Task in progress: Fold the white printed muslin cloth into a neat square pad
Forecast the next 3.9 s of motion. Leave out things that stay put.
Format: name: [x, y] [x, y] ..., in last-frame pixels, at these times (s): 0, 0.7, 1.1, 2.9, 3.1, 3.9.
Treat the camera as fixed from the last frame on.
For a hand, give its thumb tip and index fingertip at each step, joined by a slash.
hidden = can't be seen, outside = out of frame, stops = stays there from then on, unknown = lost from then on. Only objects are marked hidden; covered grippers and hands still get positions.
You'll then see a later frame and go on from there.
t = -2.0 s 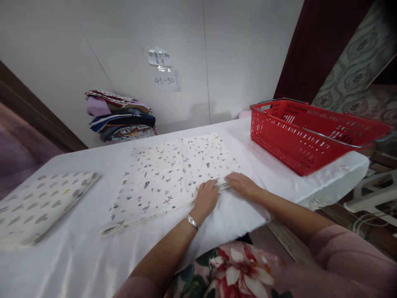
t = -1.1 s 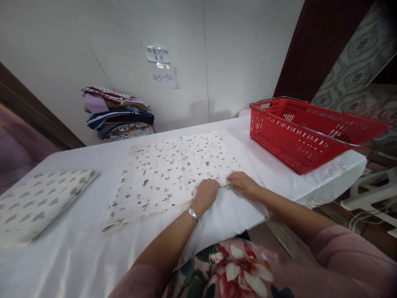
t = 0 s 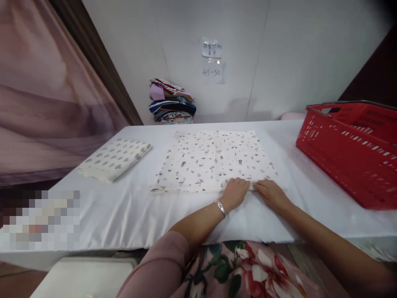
left hand: [245, 188]/[249, 185] [206, 187]/[216, 181] [203, 187]/[214, 183] [204, 190]/[205, 192] unknown
right hand: [257, 189]/[252, 188] [256, 188]/[252, 190] [255, 190]/[250, 191] [251, 162]/[254, 156] [242, 151]/[245, 145] [232, 146]/[234, 141]

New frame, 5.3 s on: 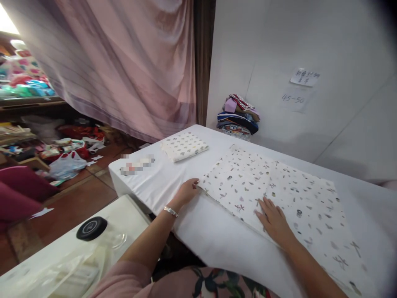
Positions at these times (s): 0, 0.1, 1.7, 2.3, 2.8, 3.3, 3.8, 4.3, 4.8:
white printed muslin cloth: [273, 195] [275, 195] [290, 197] [291, 201] [309, 215] [307, 214] [308, 207] [307, 209] [305, 207]
left hand: [197, 189]/[199, 180] [199, 187]/[200, 179] [315, 255]/[329, 248] [276, 230]/[282, 223] [267, 227]/[277, 224] [258, 222]/[266, 222] [265, 219]/[267, 218] [263, 220]/[263, 218] [263, 220]/[261, 220]
right hand: [258, 213]/[259, 201] [258, 213]/[259, 202] [322, 220]/[299, 218] [306, 218]/[291, 219] [366, 262]/[345, 253] [369, 273]/[363, 250] [373, 238]/[384, 221] [368, 272]/[371, 257] [356, 272]/[369, 263]

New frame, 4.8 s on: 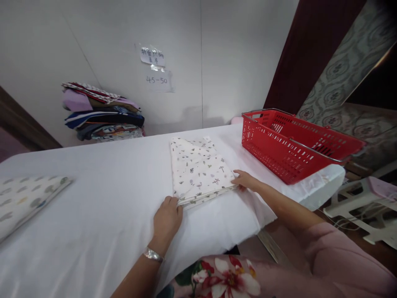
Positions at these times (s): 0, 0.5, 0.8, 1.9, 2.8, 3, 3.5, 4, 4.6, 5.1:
white printed muslin cloth: [198, 168] [199, 171] [183, 181] [164, 188] [168, 186] [167, 186] [168, 192] stops
left hand: [177, 205]/[178, 205] [175, 207]/[174, 201] [132, 199]/[135, 193] [134, 228]/[134, 216] [135, 227]/[135, 216] [153, 237]/[153, 220] [116, 256]/[121, 240] [149, 218]/[139, 207] [143, 203]/[135, 192] [147, 182]/[137, 175]
right hand: [230, 181]/[233, 171] [231, 186]/[235, 187] [210, 214]/[213, 219] [203, 153]/[207, 155] [213, 157]/[214, 155] [212, 157]/[214, 156] [225, 179]/[227, 180] [186, 192]/[184, 181] [187, 164]/[191, 156] [180, 164]/[182, 156]

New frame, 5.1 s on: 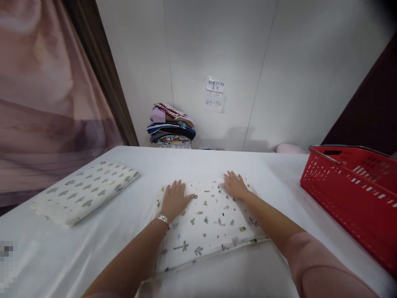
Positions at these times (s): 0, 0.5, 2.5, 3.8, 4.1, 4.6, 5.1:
white printed muslin cloth: [210, 217] [210, 217] [210, 217] [222, 223] [221, 220] stops
left hand: [192, 195]/[185, 185] [191, 195]/[183, 185] [164, 223]/[155, 223] [165, 209]/[162, 207] [173, 195]/[169, 197] [176, 188]/[171, 189] [178, 185]/[172, 185]
right hand: [223, 185]/[226, 176] [217, 198]/[217, 185] [241, 210]/[241, 199] [264, 212]/[266, 202] [233, 217]/[230, 206] [226, 225]/[223, 216] [226, 226]/[223, 219]

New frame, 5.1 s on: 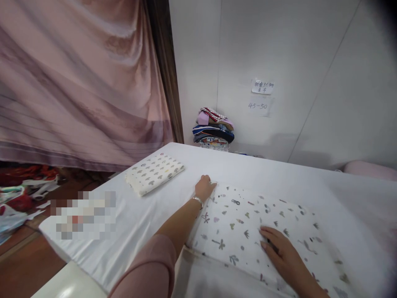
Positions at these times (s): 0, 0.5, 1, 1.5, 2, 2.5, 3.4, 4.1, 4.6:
white printed muslin cloth: [256, 232] [255, 231] [257, 232] [255, 230] [256, 230] [255, 230] [256, 235] [264, 244] [264, 242]
left hand: [215, 184]/[210, 182] [211, 178]/[209, 181] [211, 180]/[209, 183] [209, 189]/[204, 194] [208, 193]/[204, 196] [207, 195]/[204, 197] [205, 205]/[200, 206] [195, 230]/[190, 233] [196, 217]/[193, 220]
right hand: [264, 243]/[259, 233] [264, 243]/[259, 233] [264, 243]/[260, 232] [264, 242]/[260, 232] [264, 242]/[259, 232] [263, 241]/[259, 232] [265, 242]/[260, 232] [213, 270]/[207, 256] [226, 243]/[220, 235]

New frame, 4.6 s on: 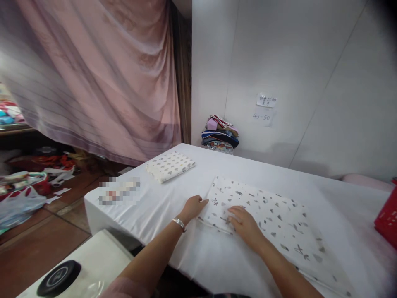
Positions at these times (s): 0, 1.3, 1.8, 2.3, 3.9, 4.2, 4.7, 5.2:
white printed muslin cloth: [261, 222] [251, 213] [251, 211] [284, 221] [283, 221] [281, 220] [283, 225] [275, 222]
left hand: [207, 201]/[203, 204] [213, 192]/[212, 193] [235, 178]/[232, 179] [311, 225]/[308, 229] [271, 233]/[269, 222] [271, 231]/[269, 222] [266, 223]/[265, 215] [258, 203]/[255, 196]
right hand: [231, 217]/[226, 213] [247, 189]/[252, 186] [249, 190]/[251, 186] unknown

